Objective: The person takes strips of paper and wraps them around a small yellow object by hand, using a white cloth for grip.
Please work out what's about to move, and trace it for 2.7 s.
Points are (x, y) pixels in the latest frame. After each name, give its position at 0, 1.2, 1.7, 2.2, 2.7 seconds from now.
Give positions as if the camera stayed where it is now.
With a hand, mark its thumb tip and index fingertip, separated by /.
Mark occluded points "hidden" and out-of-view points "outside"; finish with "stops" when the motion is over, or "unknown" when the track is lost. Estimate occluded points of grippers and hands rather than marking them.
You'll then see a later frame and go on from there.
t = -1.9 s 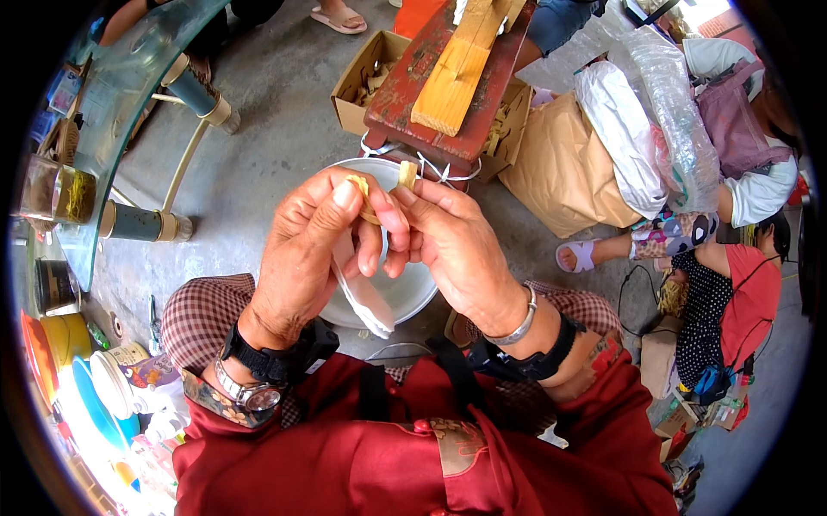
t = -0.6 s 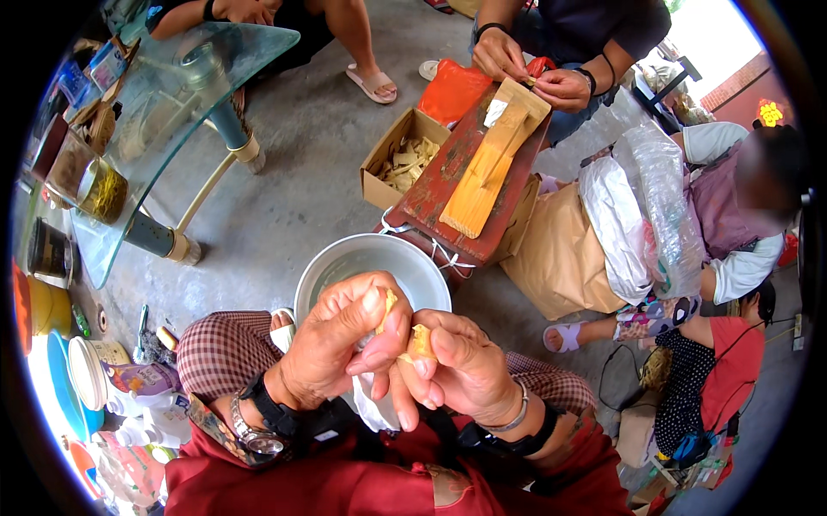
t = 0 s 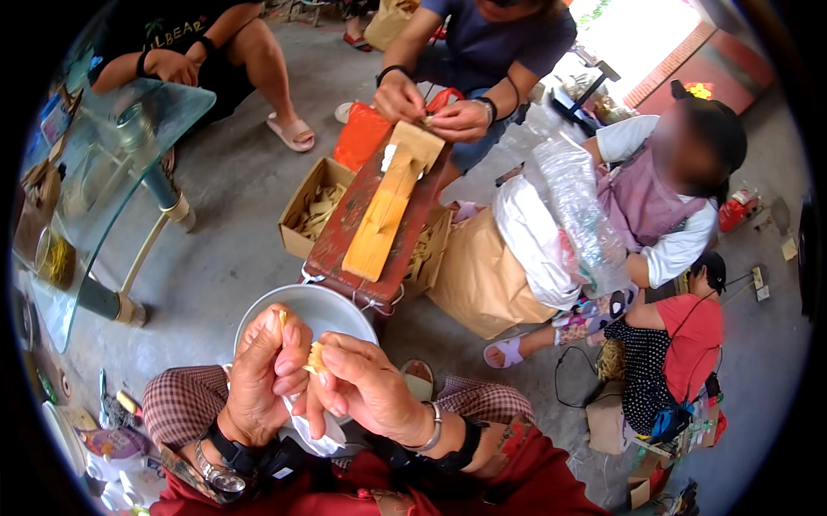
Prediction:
white cloth: (318, 432) (308, 420) stops
left hand: (268, 313)/(285, 338) (287, 312)/(305, 336) stops
right hand: (332, 346)/(329, 382) (326, 337)/(319, 370) (327, 337)/(311, 365) (327, 337)/(321, 370) (327, 338)/(308, 363)

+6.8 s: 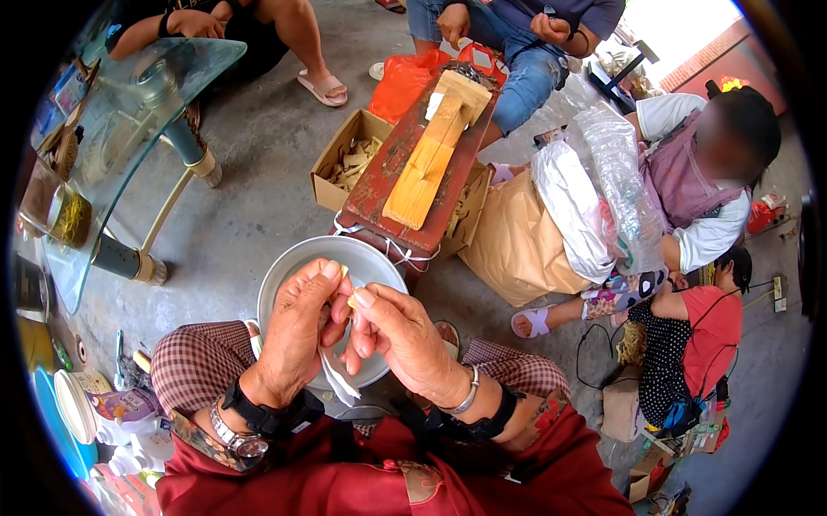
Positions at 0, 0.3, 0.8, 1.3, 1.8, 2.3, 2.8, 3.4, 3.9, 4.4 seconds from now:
pale yellow pleated strip: (351, 301) (355, 300) (358, 275) (365, 259) (353, 243) (346, 237) (351, 237) (356, 243) (361, 230) (369, 247)
white cloth: hidden (342, 380) (343, 365) (358, 344) (355, 331) (351, 324) (356, 325) (344, 335) (346, 341) (341, 357)
right hand: (366, 290)/(350, 323) (369, 290)/(359, 326) (379, 277)/(363, 303) (381, 251)/(376, 281) (365, 242)/(350, 264) (352, 247)/(337, 260) (352, 251)/(341, 261) (359, 251)/(344, 261) (396, 242)/(365, 247) (397, 244)/(363, 265)

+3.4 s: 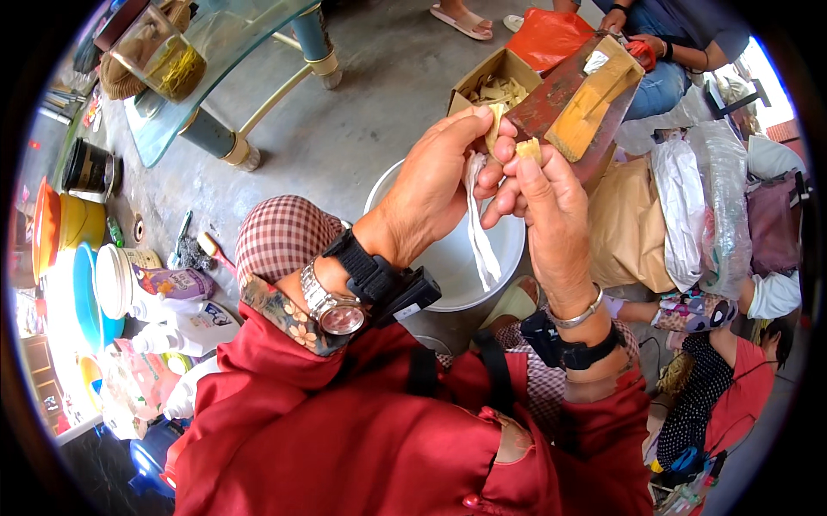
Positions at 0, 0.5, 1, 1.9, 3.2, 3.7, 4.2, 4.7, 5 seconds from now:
pale yellow pleated strip: (525, 148) (533, 137) (542, 154) (611, 181) (532, 195) (530, 189) (529, 182) (531, 226) (543, 222)
white cloth: (481, 239) (488, 242) (482, 256) (528, 252) (462, 257) (473, 264) (471, 266) (471, 259) (479, 258)
left hand: (484, 110)/(509, 132) (509, 128)/(543, 138) (517, 148)/(543, 160) (567, 129)/(584, 153) (513, 163)/(531, 196) (517, 160)/(537, 189) (511, 156)/(535, 185) (506, 158)/(527, 182) (512, 157)/(541, 178)
right hand: (529, 155)/(505, 164) (564, 160)/(530, 156) (565, 161)/(526, 171) (625, 193)/(586, 209) (573, 277)/(545, 309) (580, 275)/(552, 307) (577, 265)/(547, 297) (589, 237)/(550, 252) (596, 231)/(556, 237)

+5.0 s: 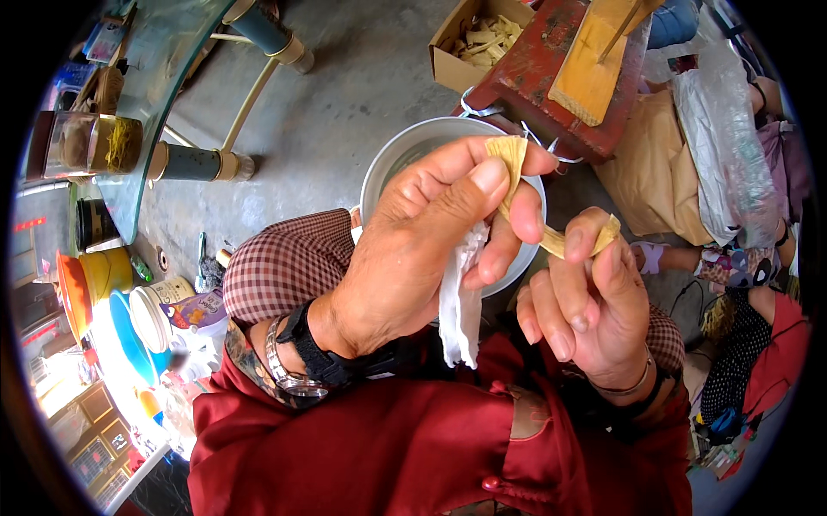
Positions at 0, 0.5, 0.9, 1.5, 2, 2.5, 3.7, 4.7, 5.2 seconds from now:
pale yellow pleated strip: (548, 237) (511, 252) (505, 235) (496, 291) (499, 295) (501, 293) (468, 204) (491, 234) (491, 242)
white cloth: (460, 304) (456, 321) (460, 332) (455, 342) (458, 344) (459, 344) (435, 274) (446, 290) (445, 296)
left hand: (490, 151)/(541, 168) (491, 199)/(536, 228) (495, 213)/(532, 250) (520, 200)/(529, 238) (526, 204)/(538, 244) (524, 196)/(542, 237) (433, 119)/(459, 140) (473, 143)/(492, 171) (482, 156)/(498, 185)
right hand: (625, 238)/(569, 254) (595, 287)/(540, 320) (532, 321)/(499, 353) (452, 351)/(481, 333) (451, 358)/(476, 334) (454, 361)/(477, 335) (439, 331)/(451, 328) (464, 337)/(464, 319) (462, 338)/(463, 321)

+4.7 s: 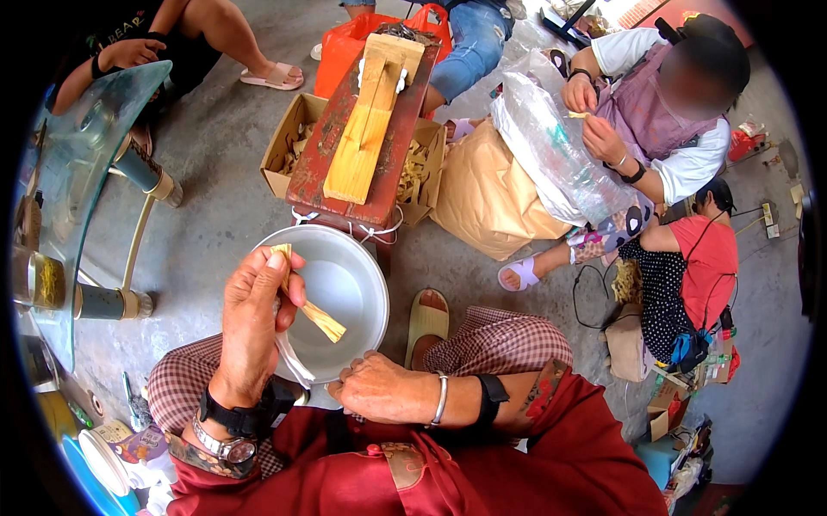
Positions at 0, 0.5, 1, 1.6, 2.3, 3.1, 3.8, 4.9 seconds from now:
pale yellow pleated strip: (311, 311) (315, 317) (320, 319) (319, 321) (335, 307) (337, 302) (308, 305) (313, 293)
white cloth: (293, 361) (295, 366) (296, 367) (296, 368) (311, 363) (299, 374) (259, 410) (272, 388)
left hand: (277, 250)/(299, 265) (287, 257)/(308, 274) (294, 261)/(313, 277) (299, 265)/(316, 279) (300, 260)/(322, 257) (310, 285)/(342, 288) (269, 296)/(307, 328) (279, 276)/(312, 283)
right hand: (355, 403)/(349, 388) (352, 404)/(348, 389) (354, 403)/(350, 391) (352, 406)/(350, 393) (355, 402)/(355, 382) (346, 311)/(331, 320) (319, 386)/(318, 377) (334, 315)/(321, 310)

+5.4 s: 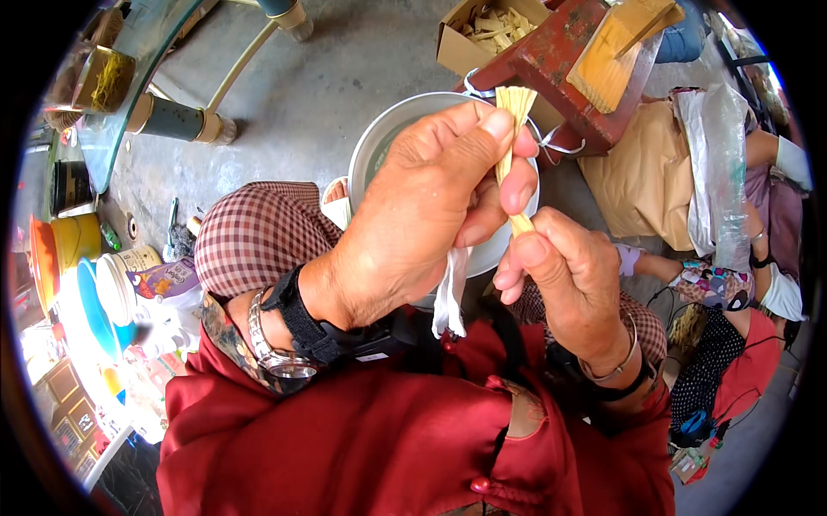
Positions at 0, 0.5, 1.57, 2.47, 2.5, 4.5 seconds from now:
pale yellow pleated strip: (505, 165) (510, 157) (557, 203) (551, 192) stops
left hand: (502, 108)/(537, 148) (507, 91)/(545, 135) (540, 156)/(536, 159) (532, 194)/(543, 188) (532, 195)/(544, 187) (535, 203)/(544, 194)
right hand: (520, 236)/(518, 263) (515, 243)/(520, 254) (551, 218)/(577, 198) (547, 201)/(565, 198) stops

